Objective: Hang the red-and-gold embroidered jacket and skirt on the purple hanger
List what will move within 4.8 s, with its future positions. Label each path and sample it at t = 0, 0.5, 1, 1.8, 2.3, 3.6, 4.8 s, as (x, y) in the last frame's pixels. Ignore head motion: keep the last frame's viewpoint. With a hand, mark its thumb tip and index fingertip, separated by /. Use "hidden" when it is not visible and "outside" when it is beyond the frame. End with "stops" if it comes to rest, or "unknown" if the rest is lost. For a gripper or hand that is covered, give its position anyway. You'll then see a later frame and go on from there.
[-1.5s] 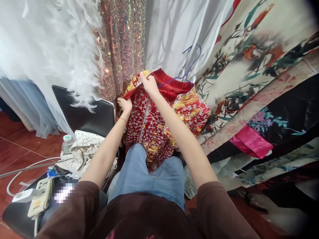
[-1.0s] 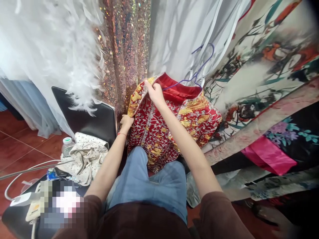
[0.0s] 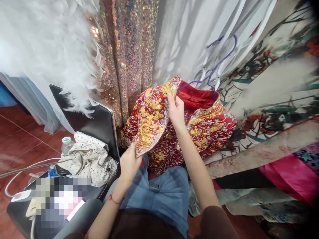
red-and-gold embroidered jacket: (177, 119) (175, 112) (175, 118) (175, 119) (187, 119) (177, 120) (175, 123)
left hand: (138, 153)/(137, 143) (159, 154)/(163, 142) (164, 152)/(162, 146) (186, 177)/(186, 179) (181, 170)/(175, 172) (158, 132)/(157, 133) (154, 158)/(153, 157)
right hand: (169, 94)/(163, 99) (182, 78)/(171, 78) (181, 118)/(186, 107) (192, 147)/(196, 149) (226, 111)/(216, 123) (181, 133)/(185, 129) (163, 162)/(162, 165)

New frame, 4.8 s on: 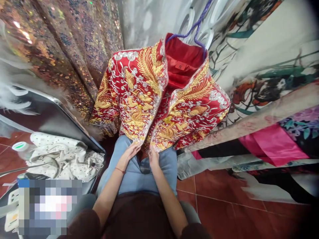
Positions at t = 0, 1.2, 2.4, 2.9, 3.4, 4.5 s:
left hand: (141, 143)/(140, 142) (147, 154)/(147, 154) (150, 154)/(146, 158) (148, 149)/(146, 149) unknown
right hand: (150, 146)/(150, 148) (152, 154)/(152, 152) (152, 153)/(151, 155) (150, 152)/(150, 156) (150, 153)/(148, 163) (145, 153)/(146, 158)

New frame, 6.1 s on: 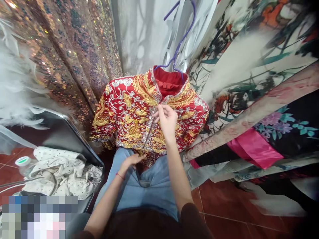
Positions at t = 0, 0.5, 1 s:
left hand: (148, 154)/(141, 158) (133, 89)/(129, 78) (126, 76)/(122, 83)
right hand: (159, 104)/(155, 108) (188, 105)/(200, 94) (191, 99)/(197, 103)

